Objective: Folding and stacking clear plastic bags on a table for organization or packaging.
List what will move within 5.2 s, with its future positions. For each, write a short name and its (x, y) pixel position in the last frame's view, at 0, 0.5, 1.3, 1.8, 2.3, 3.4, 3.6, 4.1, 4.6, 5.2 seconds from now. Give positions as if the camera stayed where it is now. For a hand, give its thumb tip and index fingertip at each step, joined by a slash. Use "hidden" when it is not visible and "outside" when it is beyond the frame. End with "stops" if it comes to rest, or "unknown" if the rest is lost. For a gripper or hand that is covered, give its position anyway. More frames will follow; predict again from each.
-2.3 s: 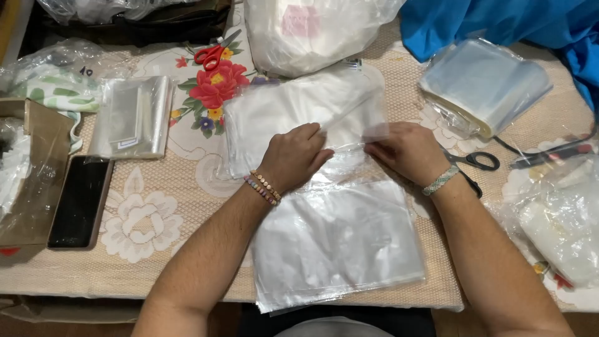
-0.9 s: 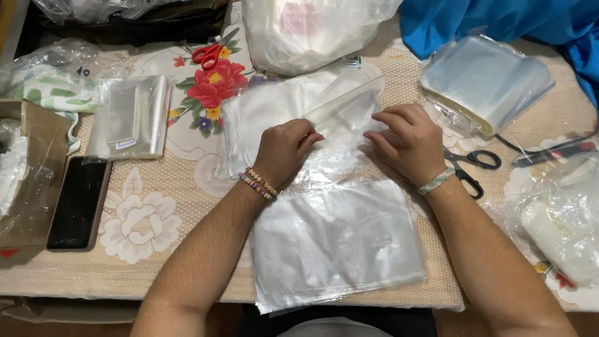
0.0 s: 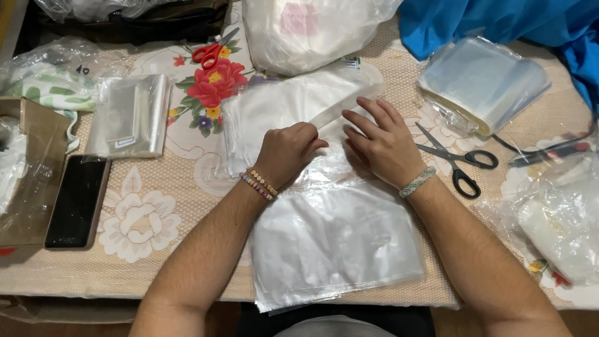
thin bunch of clear plastic bags: (299, 110) (300, 110) (303, 112) (302, 111) (304, 111) (335, 153) (342, 188) (335, 210) (340, 246) (334, 244)
left hand: (327, 142)/(313, 142) (324, 143)/(326, 132) (334, 153)/(325, 136) (333, 149)/(326, 131) (318, 145)/(319, 138) (256, 159)/(246, 127) (274, 212)/(278, 203) (290, 218)/(268, 190) (271, 226)/(252, 178) (254, 155)/(214, 129)
right hand: (346, 138)/(345, 132) (357, 127)/(357, 118) (370, 122)/(380, 127) (362, 146)/(357, 136) (381, 117)/(390, 120) (405, 154)/(399, 144) (430, 203)/(418, 186) (382, 217)/(382, 198) (398, 219)/(402, 184) (382, 146)/(394, 119)

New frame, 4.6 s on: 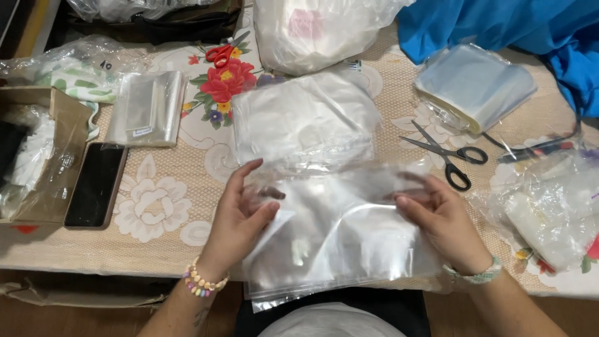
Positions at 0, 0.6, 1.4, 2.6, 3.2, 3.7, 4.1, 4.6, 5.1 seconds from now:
left hand: (275, 207)/(259, 163) (261, 143)/(225, 119) (270, 133)/(263, 112) (322, 107)/(321, 97) (337, 148)/(342, 134) (327, 128)/(346, 121) (338, 126)/(339, 122) (321, 115)/(326, 116) (342, 137)/(340, 126)
right hand: (393, 204)/(397, 173) (379, 140)/(391, 116) (363, 131)/(361, 103) (339, 152)/(334, 130) (363, 133)/(358, 129) (362, 126)/(358, 129) (354, 127)/(353, 120) (355, 130)/(357, 129) (359, 124)/(356, 122)

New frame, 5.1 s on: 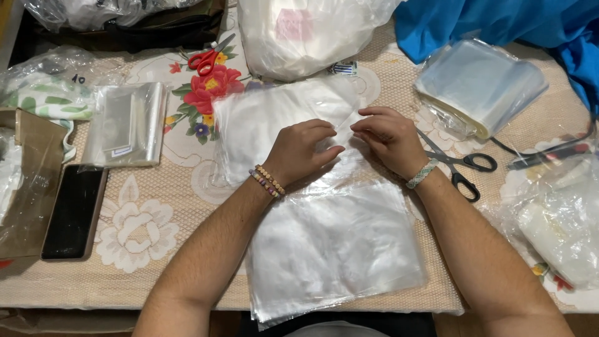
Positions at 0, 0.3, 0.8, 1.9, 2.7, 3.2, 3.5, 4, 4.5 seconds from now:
left hand: (338, 147)/(336, 135) (332, 136)/(334, 133) (316, 126)/(325, 121) (327, 138)/(339, 132) (323, 132)/(334, 118) (335, 143)/(339, 136) (331, 136)/(332, 133) (324, 131)/(327, 118) (321, 126)/(325, 121)
right hand: (357, 131)/(353, 129) (353, 132)/(362, 105) (353, 130)/(355, 127) (362, 137)/(355, 134) (351, 139)/(350, 113) (350, 130)/(357, 128) (344, 138)/(364, 112) (378, 121)/(372, 107) (360, 141)/(355, 134)

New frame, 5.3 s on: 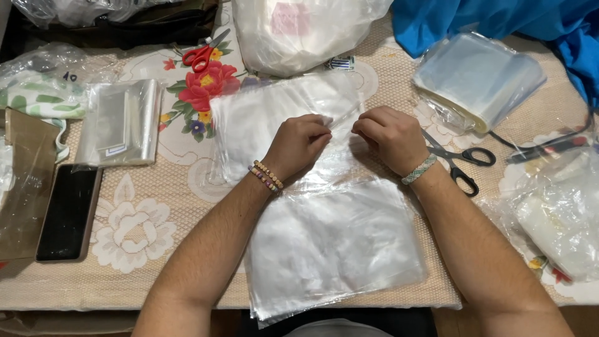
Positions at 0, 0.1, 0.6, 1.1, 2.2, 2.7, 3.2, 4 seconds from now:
left hand: (330, 137)/(332, 133) (329, 136)/(331, 132) (328, 133)/(330, 128) (335, 140)/(336, 128) (317, 127)/(338, 113) (329, 132)/(330, 132) (324, 128)/(340, 122) (333, 138)/(333, 136)
right hand: (357, 125)/(361, 130) (354, 127)/(355, 127) (349, 128)/(351, 127) (345, 127)/(356, 125) (344, 126)/(355, 125) (354, 124)/(377, 129) (358, 142)/(353, 130) (358, 126)/(363, 130)

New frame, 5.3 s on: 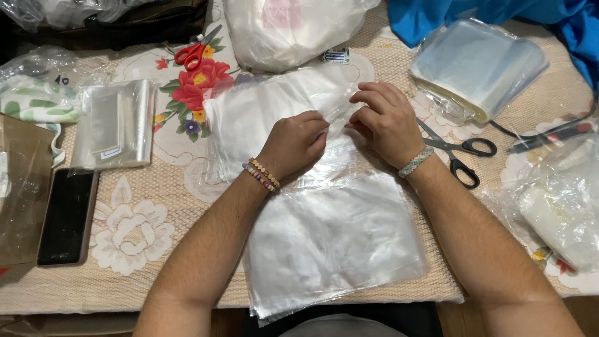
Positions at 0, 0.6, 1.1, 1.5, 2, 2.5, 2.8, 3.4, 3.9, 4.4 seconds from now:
left hand: (327, 136)/(329, 128) (323, 125)/(322, 127) (319, 127)/(332, 117) (326, 129)/(326, 128) (314, 120)/(339, 91) (332, 137)/(329, 126) (325, 134)/(326, 132) (325, 129)/(326, 129) (315, 122)/(318, 117) (327, 127)/(330, 122)
right hand: (342, 119)/(354, 119) (345, 124)/(347, 119) (350, 119)/(349, 119) (353, 110)/(370, 114) (351, 135)/(346, 128) (360, 115)/(354, 114) (365, 109)/(356, 109) (357, 111)/(359, 115) (347, 119)/(345, 110) (352, 115)/(353, 117)

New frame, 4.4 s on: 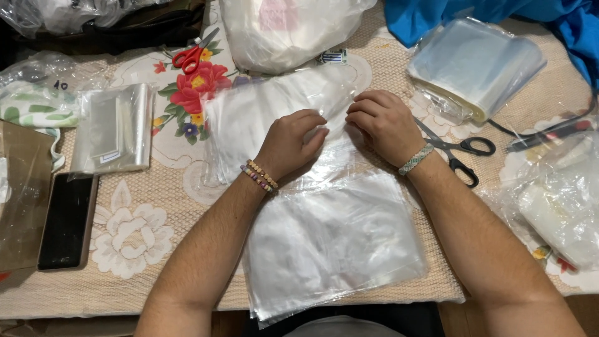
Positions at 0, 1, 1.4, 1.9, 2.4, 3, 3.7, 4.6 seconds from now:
left hand: (325, 129)/(328, 123) (325, 133)/(324, 133) (323, 128)/(321, 127) (317, 129)/(334, 127) (331, 136)/(330, 125) (313, 126)/(325, 114) (326, 132)/(326, 131) (330, 133)/(331, 129)

